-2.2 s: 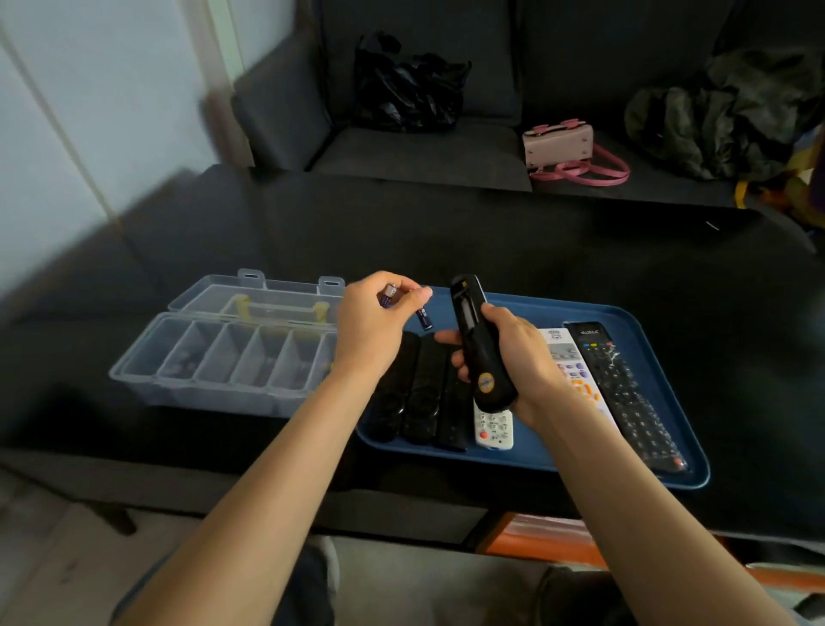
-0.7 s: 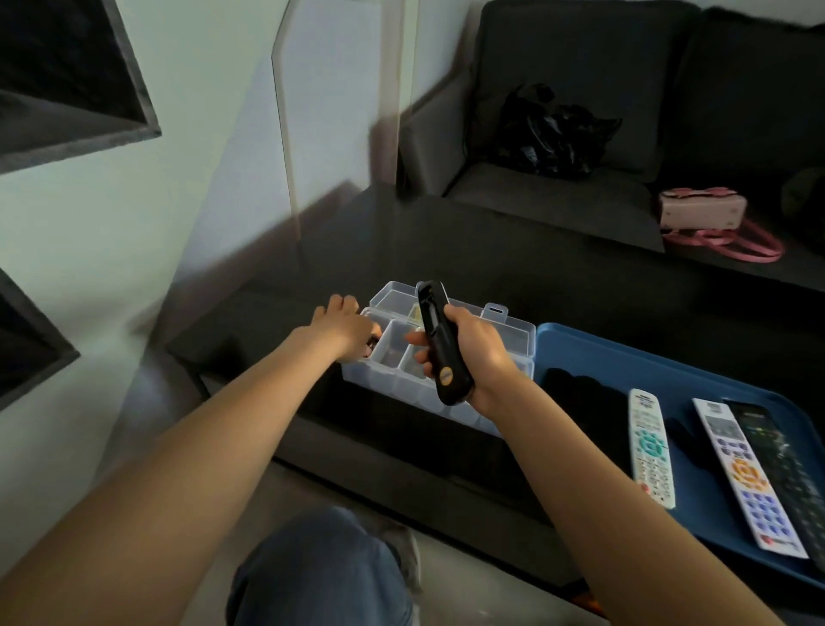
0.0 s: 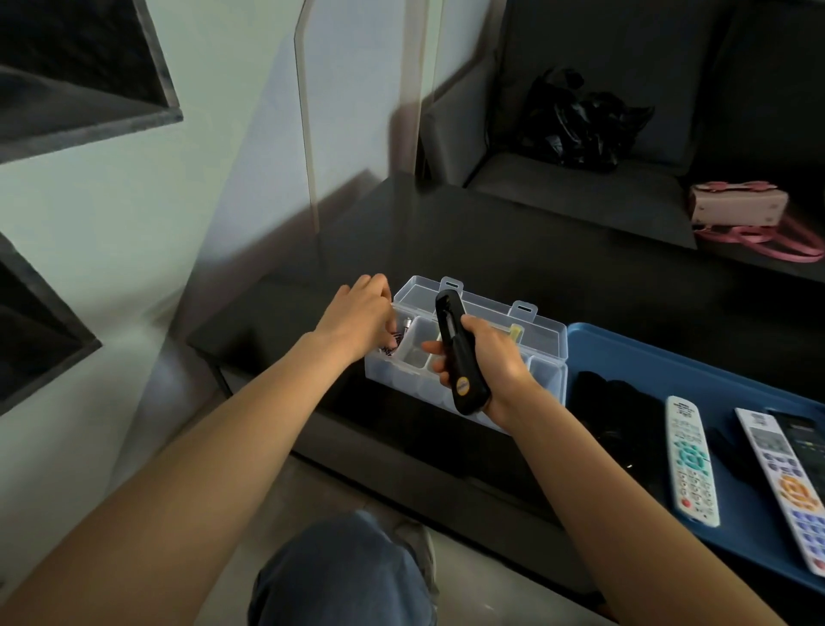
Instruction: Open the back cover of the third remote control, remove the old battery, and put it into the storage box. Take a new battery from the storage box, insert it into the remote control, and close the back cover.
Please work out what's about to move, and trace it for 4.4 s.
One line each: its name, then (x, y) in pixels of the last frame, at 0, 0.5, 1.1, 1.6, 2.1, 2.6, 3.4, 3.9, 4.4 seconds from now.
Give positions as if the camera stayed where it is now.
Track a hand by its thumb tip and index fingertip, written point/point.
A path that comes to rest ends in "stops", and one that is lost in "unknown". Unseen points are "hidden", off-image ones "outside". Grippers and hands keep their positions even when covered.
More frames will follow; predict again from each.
black-backed remote with grey front: (462, 351) (465, 349) (463, 345) (465, 347) (538, 361) (646, 387) (696, 405) (668, 392) (592, 347)
dark purple battery: hidden hidden hidden hidden (527, 301) (640, 346) (561, 319) (561, 319) (564, 307)
dark purple battery: hidden (413, 307) hidden hidden hidden (585, 326) (645, 366) (617, 351) hidden
left hand: (399, 332)/(395, 327) (413, 295)/(407, 299) (392, 346)/(407, 335) (406, 315)/(407, 314) (506, 293)/(520, 297) (623, 332)/(614, 329) (663, 372)/(669, 376) (642, 342)/(645, 349) (505, 308)/(488, 299)
right hand: (463, 319)/(444, 334) (467, 317)/(444, 331) (465, 315)/(446, 328) (466, 316)/(448, 328) (539, 325)/(511, 333) (646, 352)/(617, 358) (700, 373)/(676, 381) (674, 360)/(649, 365) (597, 318)/(574, 324)

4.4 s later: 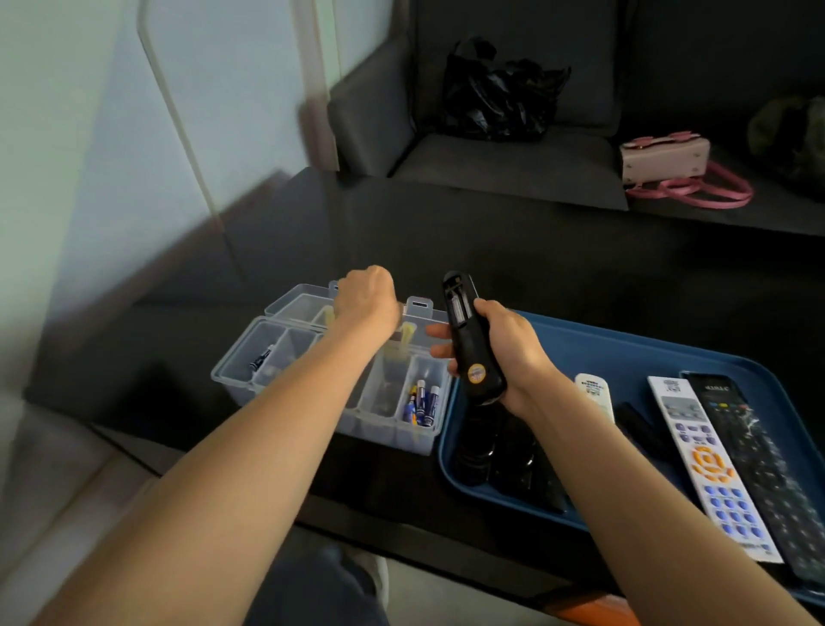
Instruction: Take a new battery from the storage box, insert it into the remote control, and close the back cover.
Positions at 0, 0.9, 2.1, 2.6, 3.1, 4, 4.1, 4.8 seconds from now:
black-backed remote with grey front: (472, 337) (497, 338) (587, 387) (591, 392) (594, 399) (598, 402) (597, 403) (635, 421)
dark purple battery: (423, 298) (426, 270) (584, 348) (594, 364) (590, 370) hidden hidden (646, 379)
dark purple battery: hidden hidden hidden hidden (568, 340) (585, 360) (585, 360) (615, 374)
left hand: (394, 304)/(377, 297) (434, 273)/(436, 265) (572, 335)/(564, 324) (575, 350)/(584, 347) (582, 344)/(576, 342) (591, 379)/(594, 361) (590, 376)/(596, 359) (633, 394)/(598, 348)
right hand: (474, 303)/(449, 314) (500, 303)/(474, 312) (589, 347)/(559, 364) (591, 353)/(564, 368) (594, 359)/(560, 364) (595, 364)/(567, 369) (594, 364)/(565, 371) (631, 381)/(591, 385)

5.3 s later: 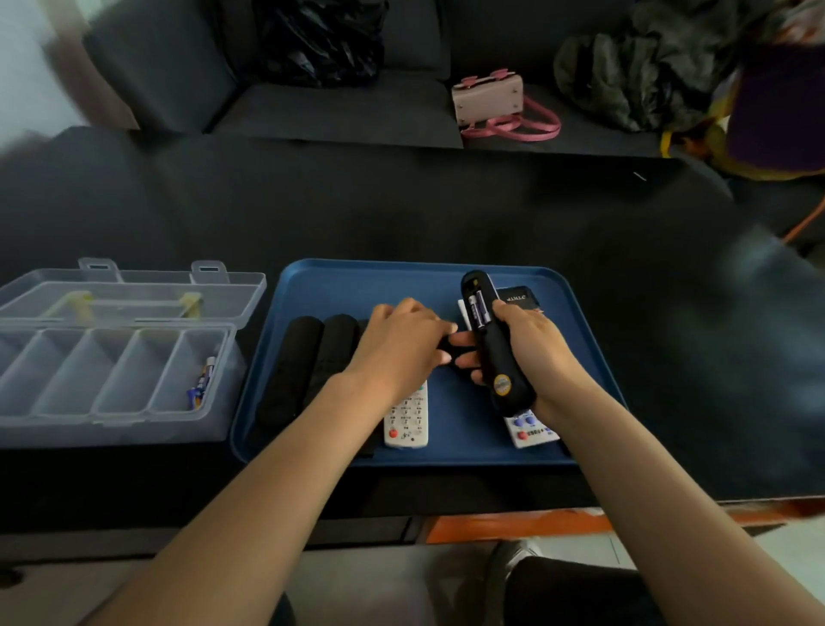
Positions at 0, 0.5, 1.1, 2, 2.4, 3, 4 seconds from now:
black-backed remote with grey front: (496, 343) (489, 335) (437, 337) (428, 338) (437, 332) (436, 330) (472, 356)
black battery cover: (451, 348) (419, 284) (351, 257) (378, 266) (423, 288) (424, 285) hidden
dark purple battery: (482, 308) (473, 295) (417, 299) (415, 300) hidden hidden hidden
dark purple battery: (474, 311) (464, 297) (408, 302) (406, 303) hidden hidden hidden
left hand: (451, 341)/(457, 328) (415, 283)/(408, 287) (355, 255)/(356, 250) (385, 248)/(406, 241) (425, 306)/(416, 261) (422, 304)/(414, 258) (383, 317)/(406, 274)
right hand: (494, 302)/(466, 319) (485, 290)/(456, 304) (427, 295)/(393, 313) (425, 297)/(388, 312) (428, 295)/(400, 308) (431, 287)/(403, 302) (453, 323)/(467, 309)

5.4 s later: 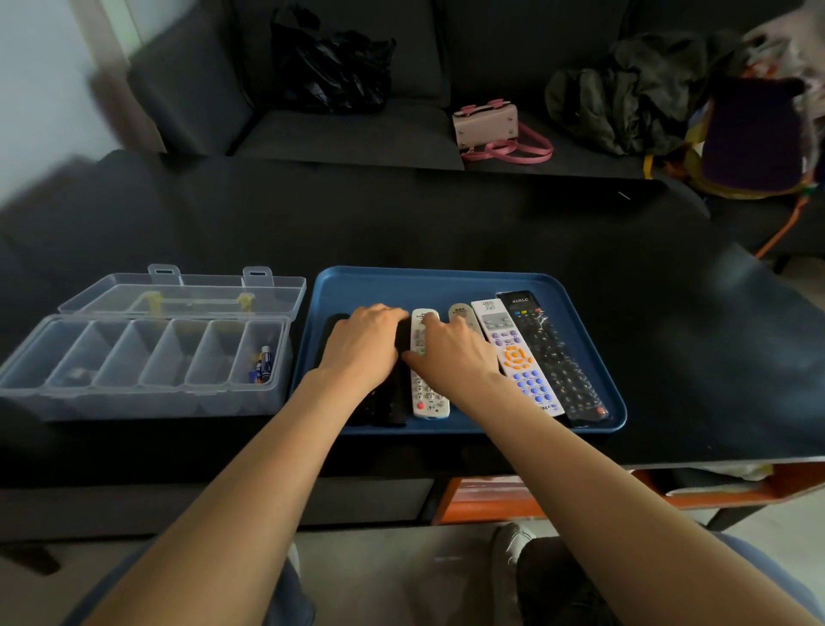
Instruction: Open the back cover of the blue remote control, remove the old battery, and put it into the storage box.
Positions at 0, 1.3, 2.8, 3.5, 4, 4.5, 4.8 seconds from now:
blue-backed remote with white front: (428, 364) (405, 323) (465, 312) (453, 314) (442, 318) (441, 315) (436, 320)
blue battery cover: hidden (389, 288) (428, 320) (421, 329) (421, 329) (421, 329) hidden
pair of red batteries: hidden hidden (451, 286) (438, 285) (427, 292) (427, 289) (422, 294)
left hand: (387, 332)/(405, 306) (403, 309)/(381, 255) (437, 321)/(442, 289) (435, 291)/(426, 267) (410, 280)/(414, 277) (425, 293)/(420, 281) (420, 295)/(408, 298)
right hand: (405, 346)/(428, 322) (403, 295)/(384, 303) (460, 289)/(447, 291) (449, 289)/(429, 290) (438, 293)/(417, 289) (441, 290)/(421, 297) (441, 296)/(418, 302)

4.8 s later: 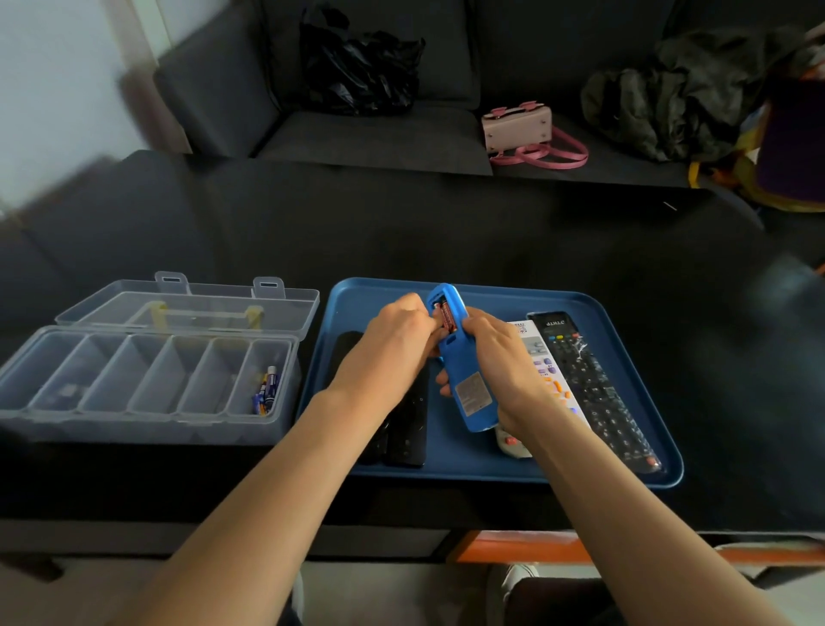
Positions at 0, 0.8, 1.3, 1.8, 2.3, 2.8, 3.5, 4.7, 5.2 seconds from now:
left hand: (442, 317)/(428, 319) (417, 291)/(421, 293) (440, 303)/(421, 298) (442, 304)/(437, 291) (447, 312)/(441, 288) (422, 298)/(425, 303) (448, 323)/(448, 319) (441, 344)/(442, 339) (451, 320)/(453, 312)
right hand: (466, 320)/(440, 326) (458, 314)/(431, 311) (457, 321)/(431, 328) (458, 313)/(429, 324) (460, 315)/(432, 325) (455, 318)/(429, 322) (462, 325)/(435, 330) (463, 312)/(442, 322) (464, 314)/(444, 330)

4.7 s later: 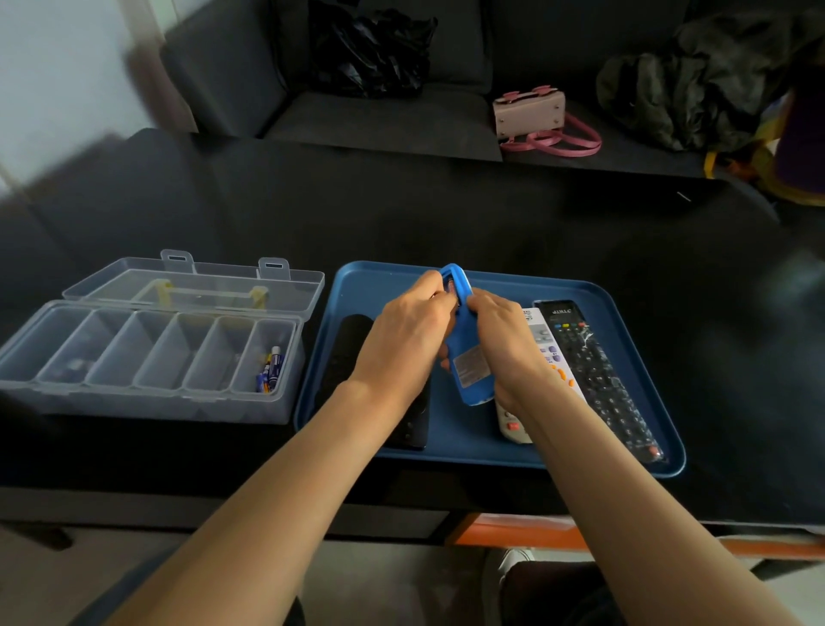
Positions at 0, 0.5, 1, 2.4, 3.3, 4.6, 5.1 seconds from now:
blue-backed remote with white front: (467, 338) (465, 341) (463, 341) (341, 335) (141, 334) (115, 346) (111, 347)
left hand: (446, 328)/(447, 323) (457, 304)/(459, 296) (452, 299)/(453, 285) (280, 319)/(286, 318) (48, 333)/(70, 326) (57, 345)/(67, 310) (61, 340)/(50, 315)
right hand: (469, 296)/(448, 306) (470, 299)/(449, 314) (466, 300)/(441, 310) (345, 294)/(318, 309) (141, 286)/(111, 304) (113, 297)/(84, 325) (109, 299)/(82, 325)

